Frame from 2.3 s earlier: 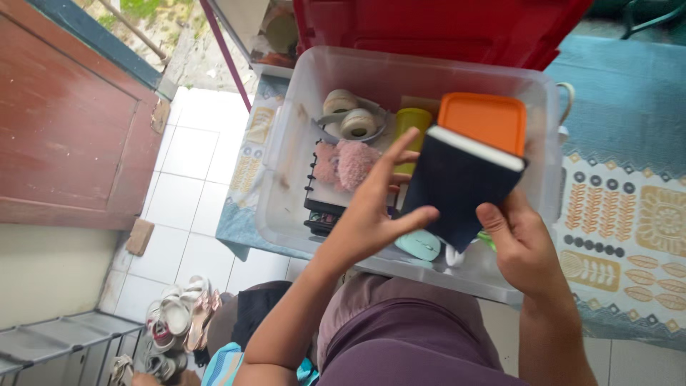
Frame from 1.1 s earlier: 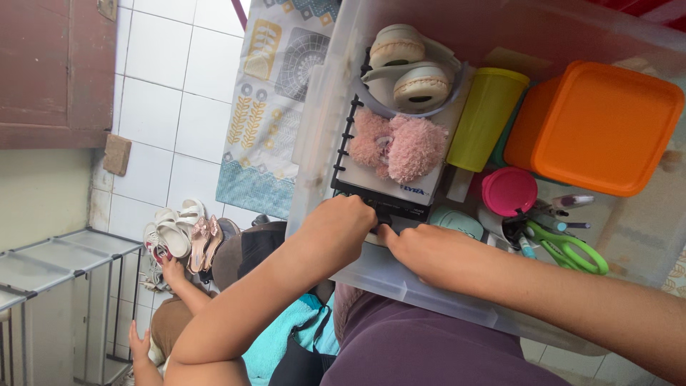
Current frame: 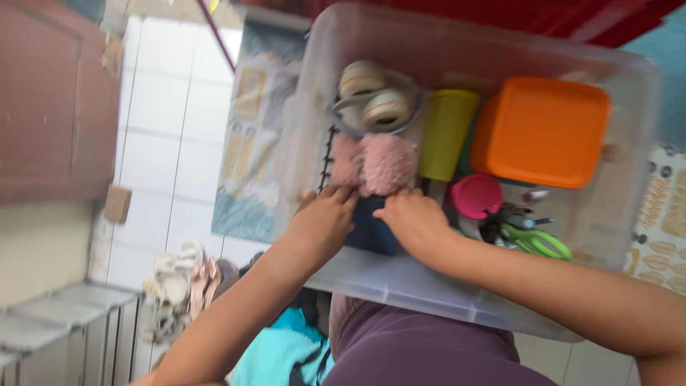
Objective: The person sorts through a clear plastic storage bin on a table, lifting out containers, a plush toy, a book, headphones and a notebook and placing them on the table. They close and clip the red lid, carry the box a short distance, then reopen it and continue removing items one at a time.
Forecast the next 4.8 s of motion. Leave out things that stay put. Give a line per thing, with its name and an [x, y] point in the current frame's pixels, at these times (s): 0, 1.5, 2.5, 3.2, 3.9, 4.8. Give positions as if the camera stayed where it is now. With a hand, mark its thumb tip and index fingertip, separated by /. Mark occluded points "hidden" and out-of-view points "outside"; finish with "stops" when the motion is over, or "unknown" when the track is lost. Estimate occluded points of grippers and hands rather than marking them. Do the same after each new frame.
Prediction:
white gooseneck desk lamp: hidden [627, 70] outside outside [495, 250] [434, 241]
left hand: [348, 229]/[355, 193] [619, 107]/[616, 80] outside outside [416, 183]/[443, 176] [415, 176]/[434, 166]
right hand: [378, 220]/[402, 212] [634, 165]/[619, 160] outside outside [494, 264]/[513, 204] [447, 267]/[469, 258]

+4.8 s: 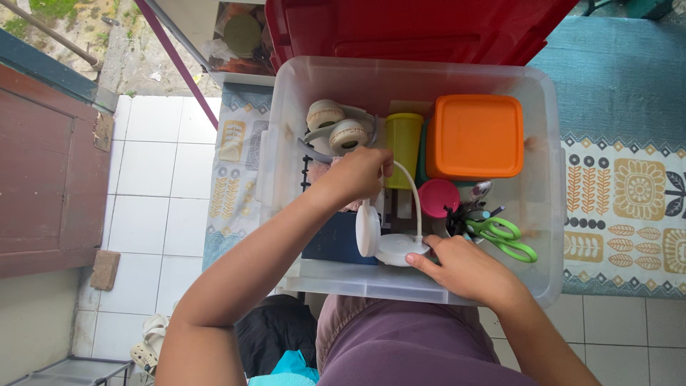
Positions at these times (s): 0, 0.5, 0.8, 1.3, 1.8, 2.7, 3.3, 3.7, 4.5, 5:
white gooseneck desk lamp: [392, 236] [393, 237] [396, 239] [414, 242] [422, 238] [426, 239] [426, 239] [426, 239] [426, 239] hidden
red plastic bin lid: [413, 30] [413, 30] [413, 30] [413, 30] [413, 30] [413, 30] [421, 12] [443, 6] [450, 118] [424, 154]
left hand: [370, 184]/[384, 173] [383, 194]/[393, 185] [395, 207]/[398, 192] [421, 214]/[413, 195] [424, 211]/[421, 192] [314, 78]/[314, 58] [293, 44]/[275, 17] [300, 42]/outside [195, 138]/[219, 112] [248, 203]/[235, 170]
right hand: [407, 258]/[430, 252] [408, 258]/[420, 246] [408, 258]/[421, 246] [421, 233]/[437, 240] [404, 265]/[417, 267] [512, 194]/[499, 186] outside/[559, 2] outside outside/[677, 131] [659, 248]/[615, 195]

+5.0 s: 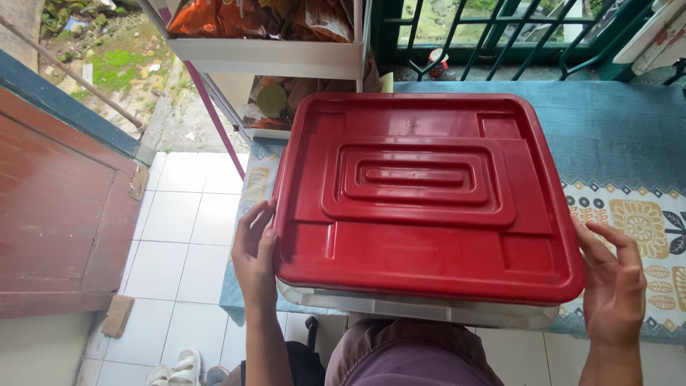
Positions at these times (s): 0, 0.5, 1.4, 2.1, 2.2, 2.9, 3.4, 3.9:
red plastic bin lid: [420, 188] [412, 208] [413, 213] [412, 210] [411, 207] [404, 195] [424, 195] [420, 192]
clear plastic storage bin: [418, 306] hidden hidden hidden hidden [419, 305] [434, 299] [325, 205]
left hand: [272, 229]/[263, 203] [260, 238]/[264, 222] [328, 127]/[324, 102] [325, 130]/[325, 100] [325, 128]/[325, 100] [309, 122]/[294, 106] [314, 166]/[288, 142] [305, 221]/[292, 203]
right hand: [632, 265]/[594, 224] [585, 266]/[576, 250] [485, 144]/[508, 109] [490, 145]/[511, 105] [489, 143]/[509, 103] [483, 133]/[503, 93] [499, 129]/[516, 92] [471, 124]/[479, 98]

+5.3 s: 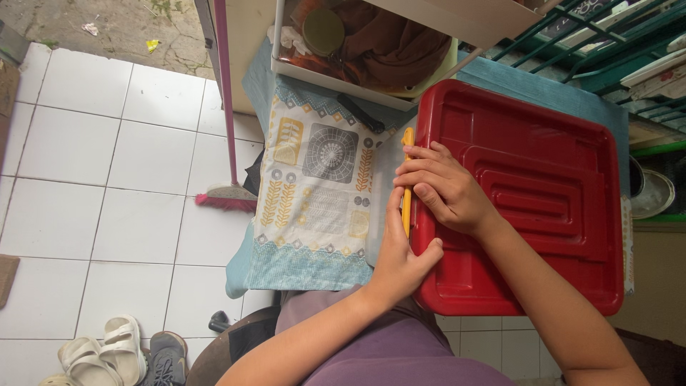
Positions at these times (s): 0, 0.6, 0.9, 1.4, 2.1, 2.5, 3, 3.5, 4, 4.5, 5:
red plastic bin lid: [520, 202] [520, 202] [520, 202] [521, 206] [512, 211] stops
clear plastic storage bin: [388, 198] [386, 199] [386, 198] [396, 173] [500, 221] stops
left hand: [438, 243]/[397, 186] [438, 241]/[396, 187] [437, 242]/[398, 187] [432, 241]/[406, 182] [655, 332]/[640, 309] [647, 311]/[597, 286] [622, 279]/[580, 273] [606, 277]/[563, 276] [577, 216]/[589, 185] [567, 219]/[582, 182] [580, 232]/[577, 186]
right hand: [414, 185]/[400, 182] [414, 184]/[400, 182] [416, 182]/[404, 182] [428, 181]/[416, 177] outside outside outside/[676, 129] [682, 132]/[652, 127] [517, 193]/[502, 187] [555, 210]/[543, 207] [551, 212]/[523, 201]

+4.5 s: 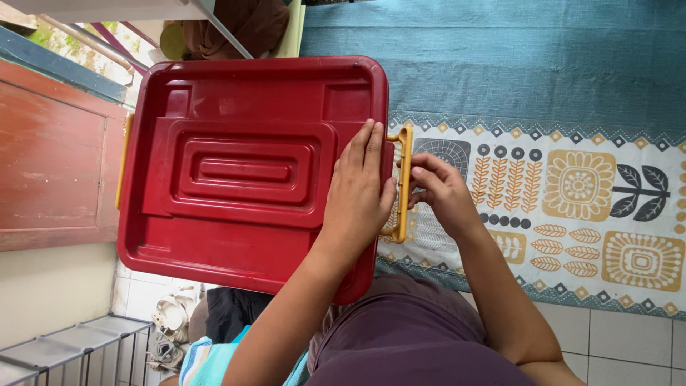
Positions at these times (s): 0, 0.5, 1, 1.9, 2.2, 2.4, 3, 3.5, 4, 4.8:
red plastic bin lid: [252, 175] [252, 175] [250, 175] [262, 165] [263, 166] [271, 163] [233, 168] [233, 174] [244, 199] outside
clear plastic storage bin: [252, 188] [252, 188] [251, 188] [262, 178] [262, 179] [269, 176] [224, 180] [221, 185] [231, 211] outside
left hand: [390, 180]/[374, 125] [408, 198]/[366, 132] [395, 189]/[367, 132] [341, 204]/[330, 156] [225, 187]/[199, 156] [158, 183]/[126, 162] [112, 156]/[125, 149] [130, 157]/[141, 152] [124, 173]/[129, 165] outside/[326, 354]
right hand: [416, 170]/[402, 167] [400, 173]/[381, 162] [399, 173]/[380, 162] [421, 154]/[402, 152] [418, 169]/[406, 152] [406, 171]/[403, 153] [347, 179]/[355, 165] [333, 184]/[356, 175] [371, 212]/[383, 200] outside

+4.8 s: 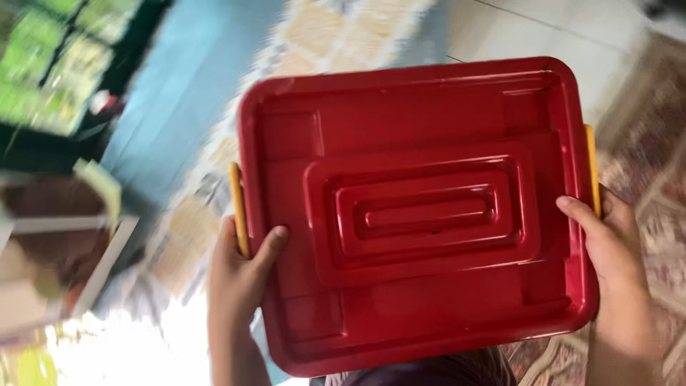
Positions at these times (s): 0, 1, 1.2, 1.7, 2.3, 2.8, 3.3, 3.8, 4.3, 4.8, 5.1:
red plastic bin lid: [420, 214] [499, 214] [490, 203] [475, 190] [476, 186] [457, 172] [415, 145] [400, 117] [377, 130] [399, 146] [433, 156]
clear plastic storage bin: [420, 225] [496, 217] [487, 206] [473, 193] [475, 189] [455, 175] [415, 149] [402, 124] [384, 131] [405, 145] [436, 161]
left hand: [281, 229]/[265, 223] [452, 181]/[439, 175] [451, 171]/[440, 167] [439, 165]/[427, 161] [429, 170]/[427, 146] [422, 170]/[420, 145] [420, 172]/[415, 152] [396, 161]/[382, 144] [378, 156]/[361, 140] [403, 171]/[391, 148] [442, 188]/[443, 164]
right hand: [564, 201]/[564, 184] [556, 230]/[581, 242] [537, 223]/[540, 229] [515, 202]/[521, 209] [510, 206]/[526, 204] [491, 194]/[506, 183] [438, 160]/[446, 155] [385, 144]/[385, 123] [389, 143]/[382, 121] [407, 149]/[395, 131] [444, 179]/[433, 159]

